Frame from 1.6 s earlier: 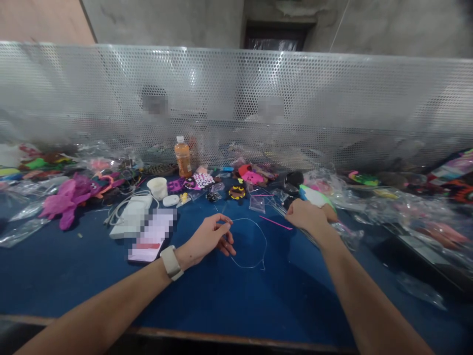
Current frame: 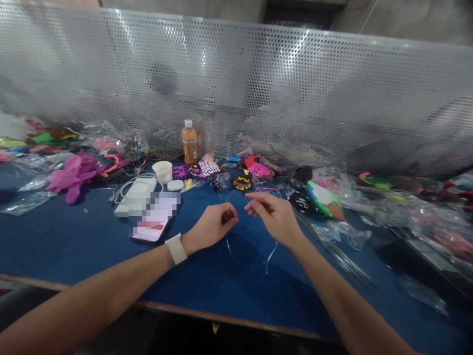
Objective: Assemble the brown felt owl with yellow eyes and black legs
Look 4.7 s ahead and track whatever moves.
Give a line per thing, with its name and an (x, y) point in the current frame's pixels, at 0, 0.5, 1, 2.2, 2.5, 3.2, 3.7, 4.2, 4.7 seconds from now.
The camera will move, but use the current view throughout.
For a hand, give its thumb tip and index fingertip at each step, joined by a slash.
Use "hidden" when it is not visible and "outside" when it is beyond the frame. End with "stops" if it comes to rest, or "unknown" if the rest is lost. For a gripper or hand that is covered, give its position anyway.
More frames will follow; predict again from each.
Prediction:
thin silver wire loop: (252, 242) (254, 246) (253, 246) (240, 238) (238, 237) (237, 237) (238, 232) stops
left hand: (238, 219)/(238, 221) (241, 223)/(241, 227) (244, 222)/(247, 225) (236, 210)/(239, 213) (237, 210)/(240, 212) (236, 209)/(237, 210) (237, 201)/(240, 216) (241, 204)/(240, 214) (238, 202)/(236, 213)
right hand: (253, 201)/(245, 198) (244, 210)/(241, 204) (242, 209)/(239, 206) (242, 213)/(240, 218) (240, 209)/(240, 217) (239, 206)/(243, 211) (243, 206)/(243, 210) (242, 208)/(239, 212) (240, 208)/(232, 212)

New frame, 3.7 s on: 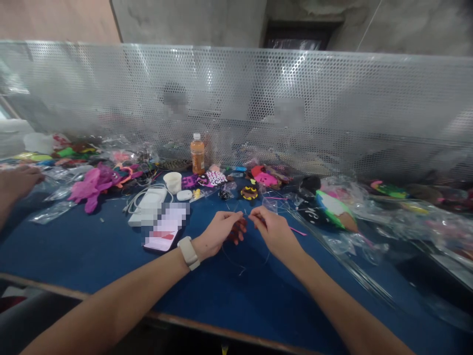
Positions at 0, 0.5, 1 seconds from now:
right hand: (250, 216)/(250, 220) (250, 218)/(246, 222) (247, 218)/(240, 222)

